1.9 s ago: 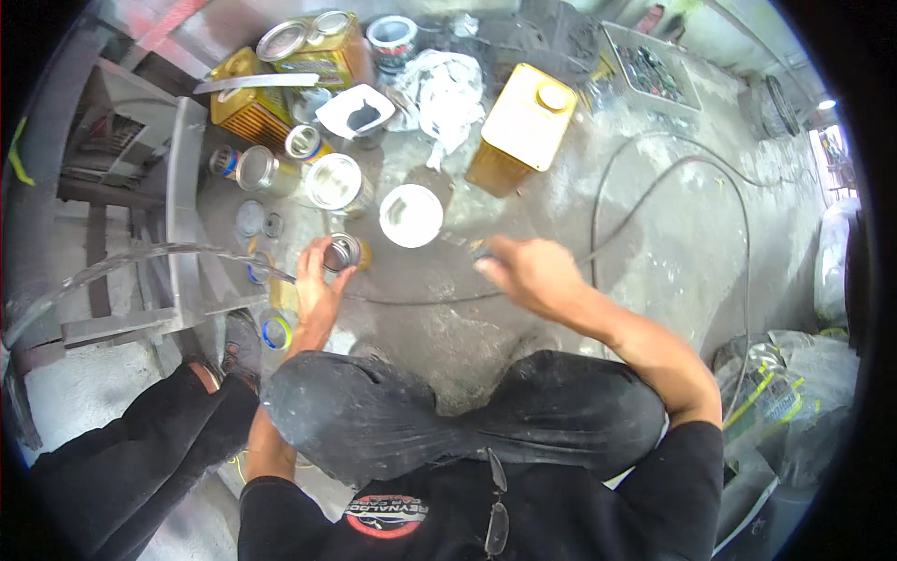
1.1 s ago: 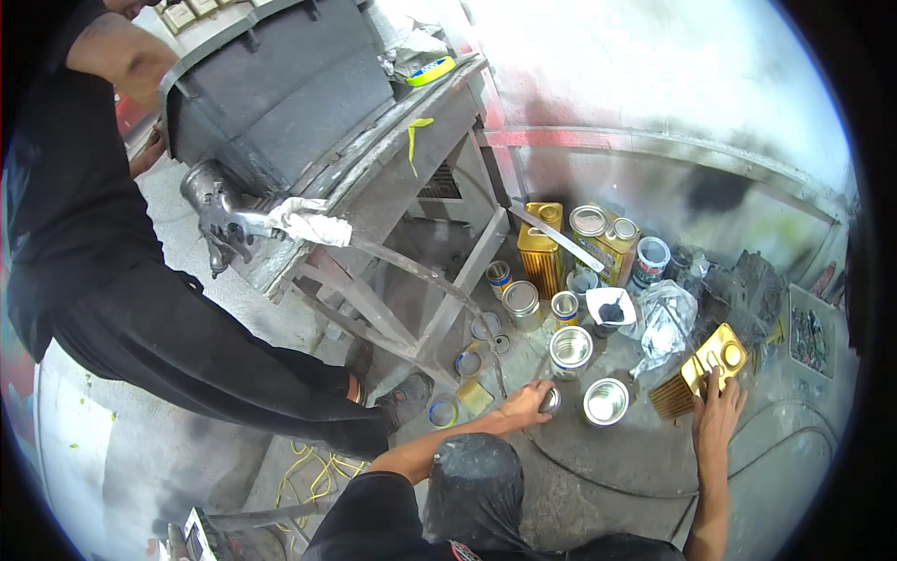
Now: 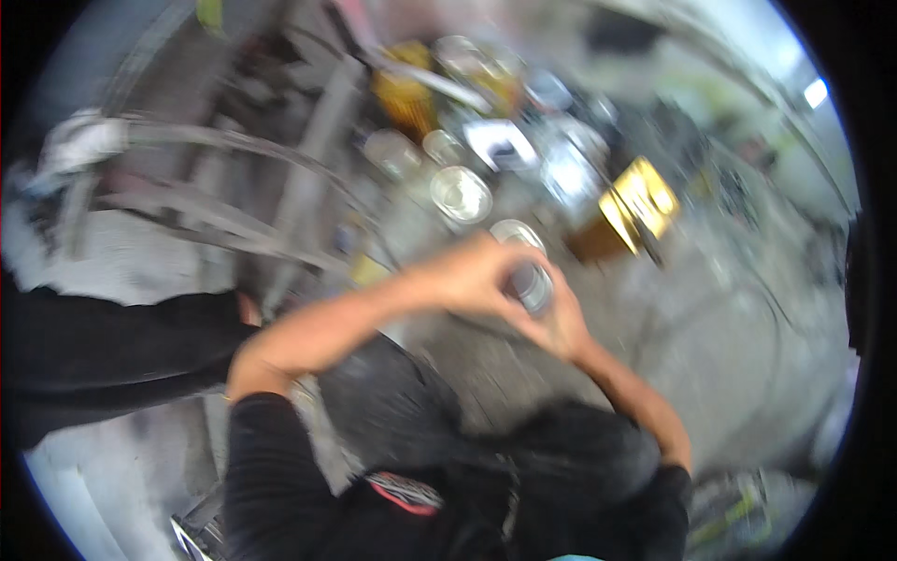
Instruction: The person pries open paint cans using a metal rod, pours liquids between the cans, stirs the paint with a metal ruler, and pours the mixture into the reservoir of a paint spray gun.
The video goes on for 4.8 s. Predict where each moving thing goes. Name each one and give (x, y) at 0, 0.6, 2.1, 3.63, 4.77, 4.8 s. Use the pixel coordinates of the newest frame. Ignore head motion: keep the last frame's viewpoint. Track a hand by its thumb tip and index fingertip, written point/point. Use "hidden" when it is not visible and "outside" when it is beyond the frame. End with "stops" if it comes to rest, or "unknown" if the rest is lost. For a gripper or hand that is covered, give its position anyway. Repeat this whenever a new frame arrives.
small blue and yellow paint can: (530, 288) (576, 270) (560, 265) (408, 205) (422, 206) (418, 204)
small round metal can lid: (527, 283) (498, 204) (504, 225) (405, 199) (419, 199) (415, 197)
left hand: (526, 321)/(544, 272) (514, 230)/(503, 163) (515, 249)/(515, 187) (422, 213)/(393, 180) (431, 187)/(398, 173) (429, 192)/(399, 175)
right hand: (510, 317)/(533, 259) (566, 289)/(588, 245) (541, 276)/(568, 236) (569, 306)/(602, 258) (630, 278)/(655, 244) (630, 274)/(654, 241)

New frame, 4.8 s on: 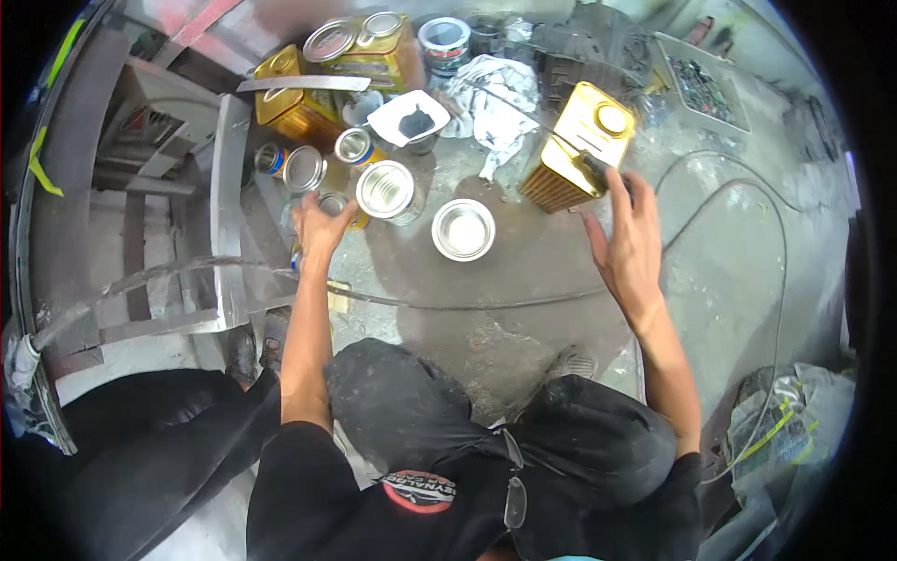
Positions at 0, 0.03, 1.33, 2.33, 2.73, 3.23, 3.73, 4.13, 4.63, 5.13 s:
flat metal ruler: (304, 83) (304, 83) (304, 83) (322, 44) (476, 237) (469, 244) (465, 226) (468, 230) (458, 234) (448, 238)
left hand: (341, 188)/(304, 187) (342, 194)/(306, 189) (380, 422)/(346, 374) (455, 371)/(451, 320) (478, 395)/(482, 342) (478, 372)/(475, 314) (477, 357)/(474, 294) (480, 357)/(478, 292) (483, 361)/(483, 297) (483, 364)/(481, 304)
right hand: (591, 221)/(611, 174) (590, 215)/(608, 169) (391, 126)/(407, 119) outside (515, 182)/(522, 176) (477, 215)/(486, 207) (473, 202)/(477, 192) (473, 210)/(479, 202) (472, 210)/(476, 203) (463, 223)/(468, 212)

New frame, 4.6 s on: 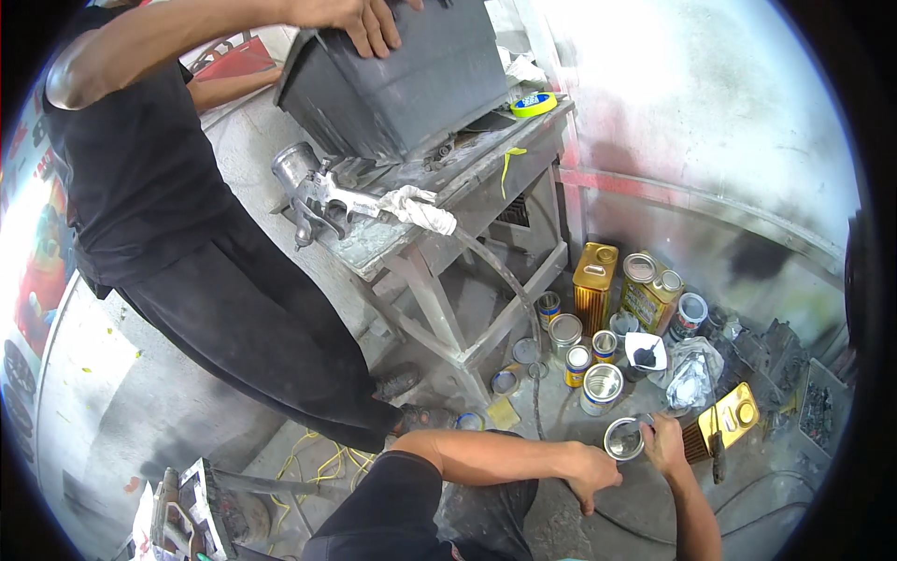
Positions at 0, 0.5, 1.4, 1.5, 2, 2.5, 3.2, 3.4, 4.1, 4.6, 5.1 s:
flat metal ruler: (638, 428) (630, 427) (633, 415) (633, 407) (630, 424) (635, 437) (635, 417) (633, 415) (638, 410) (625, 416) (640, 419)
left hand: (580, 514)/(610, 480) (579, 515)/(607, 482) (575, 509)/(602, 476) (578, 520)/(604, 483) outside outside/(602, 550) (562, 524)/(595, 524) (560, 517)/(595, 523) (558, 512)/(594, 517) (556, 509)/(595, 520) (556, 515)/(584, 520)
right hand: (645, 427)/(649, 424) (634, 431)/(640, 428) (631, 424)/(637, 423) (627, 420)/(632, 418) (624, 429)/(628, 426) (629, 444)/(635, 441) (624, 428)/(627, 429) (619, 430)/(622, 433) (625, 423)/(629, 424) (613, 432)/(617, 430) (615, 455)/(621, 438)

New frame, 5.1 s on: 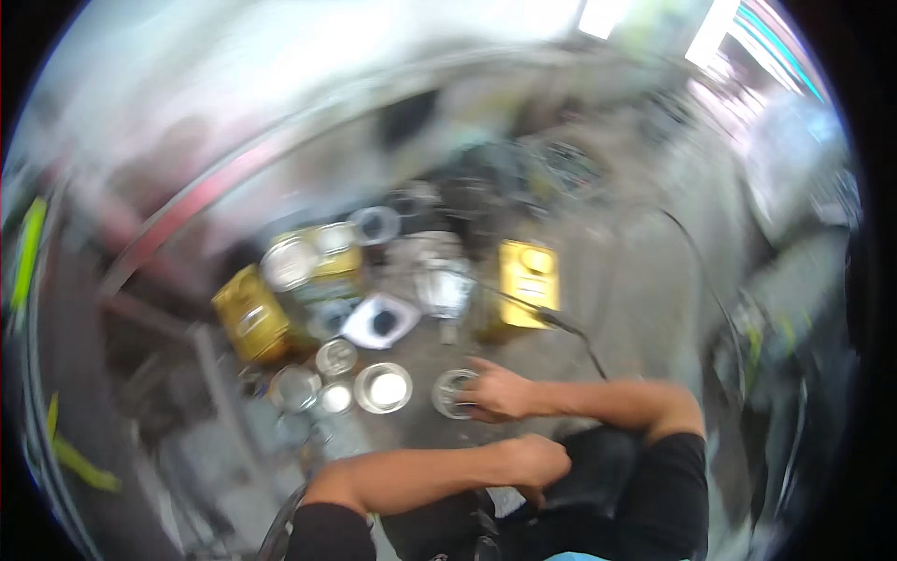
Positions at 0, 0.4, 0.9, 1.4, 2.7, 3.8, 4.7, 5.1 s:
flat metal ruler: (460, 397) (463, 404) (469, 389) (456, 408) (435, 389) (436, 392) hidden hidden
left hand: (525, 504)/(535, 474) (533, 500)/(540, 469) (538, 489)/(542, 457) (526, 466)/(518, 437) (519, 490)/(516, 437) (521, 489)/(518, 438) (519, 487)/(516, 438) (519, 481)/(512, 436)
right hand: (466, 416)/(450, 403) (474, 418)/(454, 407) (478, 399)/(464, 392) (471, 410)/(463, 404) (440, 402)/(441, 393) stops

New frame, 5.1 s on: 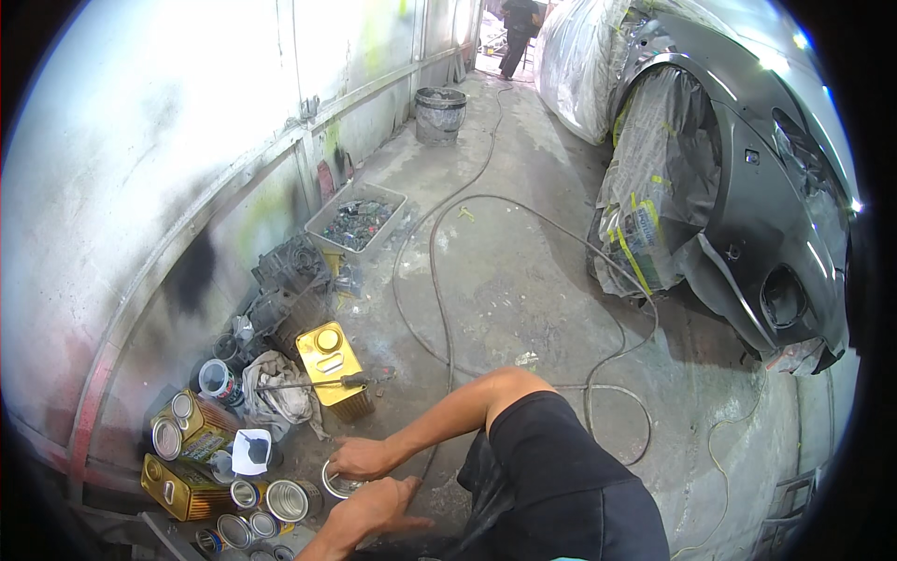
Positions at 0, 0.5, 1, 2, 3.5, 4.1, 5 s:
left hand: (430, 524)/(409, 488) (438, 536)/(415, 497) (457, 550)/(444, 524) (450, 543)/(437, 522) (448, 543)/(433, 521) (448, 543)/(431, 519) (446, 536)/(434, 513)

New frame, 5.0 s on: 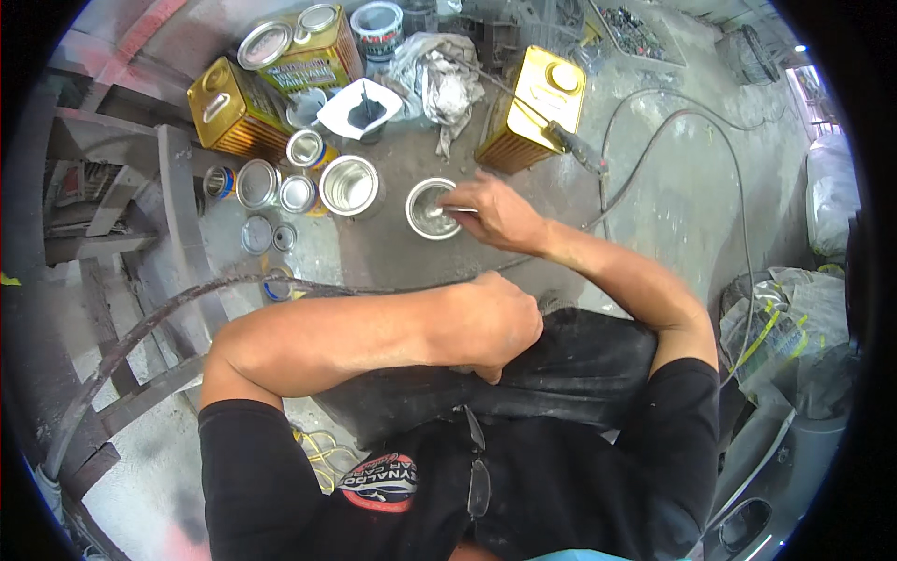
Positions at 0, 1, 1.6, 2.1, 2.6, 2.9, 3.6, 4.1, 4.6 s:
flat metal ruler: (451, 209) (464, 142) (506, 156) (497, 153) (480, 146) (456, 113) (455, 142) (486, 151) (438, 98)
left hand: (487, 370)/(500, 335) (511, 374)/(505, 311) (506, 371)/(511, 296) (413, 152)/(403, 165) (435, 114)/(434, 118) (427, 114)/(430, 118) (441, 114)/(447, 120) (455, 101)/(458, 107) (441, 118)/(449, 126)
right hand: (457, 215)/(452, 203) (468, 174)/(474, 162) (490, 179)/(504, 182) (509, 166)/(479, 140) (481, 185)/(469, 160) (469, 159)/(465, 132) (466, 169)/(458, 159) (502, 182)/(490, 171) (505, 186)/(498, 147)

